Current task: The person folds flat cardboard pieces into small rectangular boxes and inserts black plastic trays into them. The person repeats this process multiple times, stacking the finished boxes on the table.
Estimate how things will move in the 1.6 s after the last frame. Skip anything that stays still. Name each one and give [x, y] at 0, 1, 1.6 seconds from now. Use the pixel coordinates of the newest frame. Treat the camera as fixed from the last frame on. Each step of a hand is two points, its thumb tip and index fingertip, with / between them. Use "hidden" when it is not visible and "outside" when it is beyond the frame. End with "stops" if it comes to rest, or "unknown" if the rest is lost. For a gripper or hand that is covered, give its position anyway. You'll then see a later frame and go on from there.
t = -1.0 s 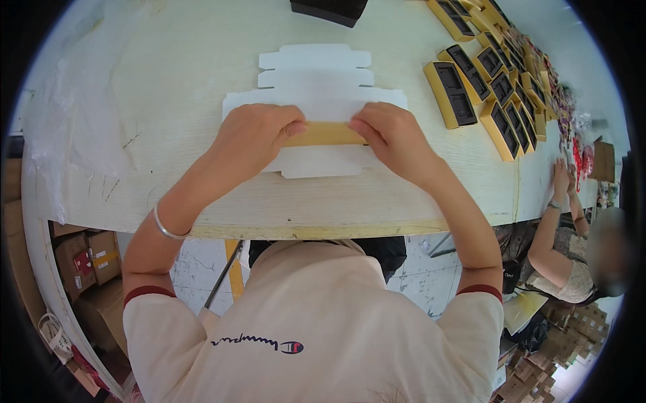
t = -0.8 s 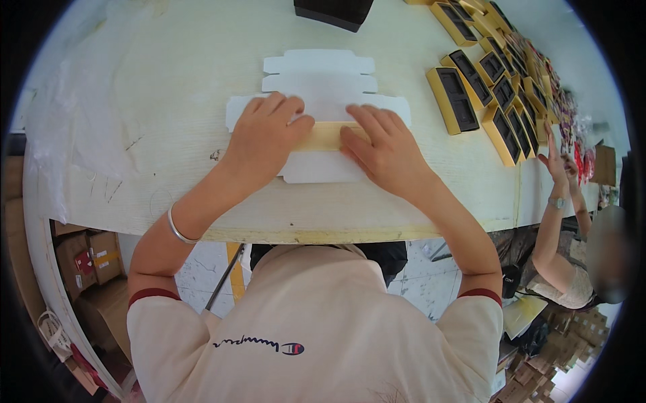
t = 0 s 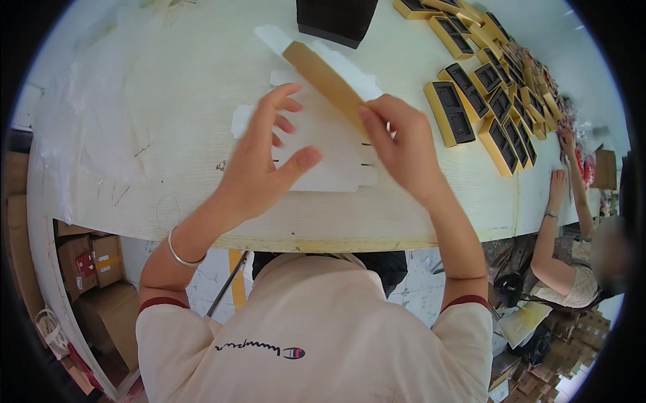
white and gold cardboard box blank: [323, 109] [320, 128] [323, 117]
left hand: [318, 144]/[299, 89] [308, 174]/[319, 151] [304, 111]/[305, 97]
right hand: [350, 128]/[356, 126] [349, 153]/[354, 139] [347, 138]/[338, 133]

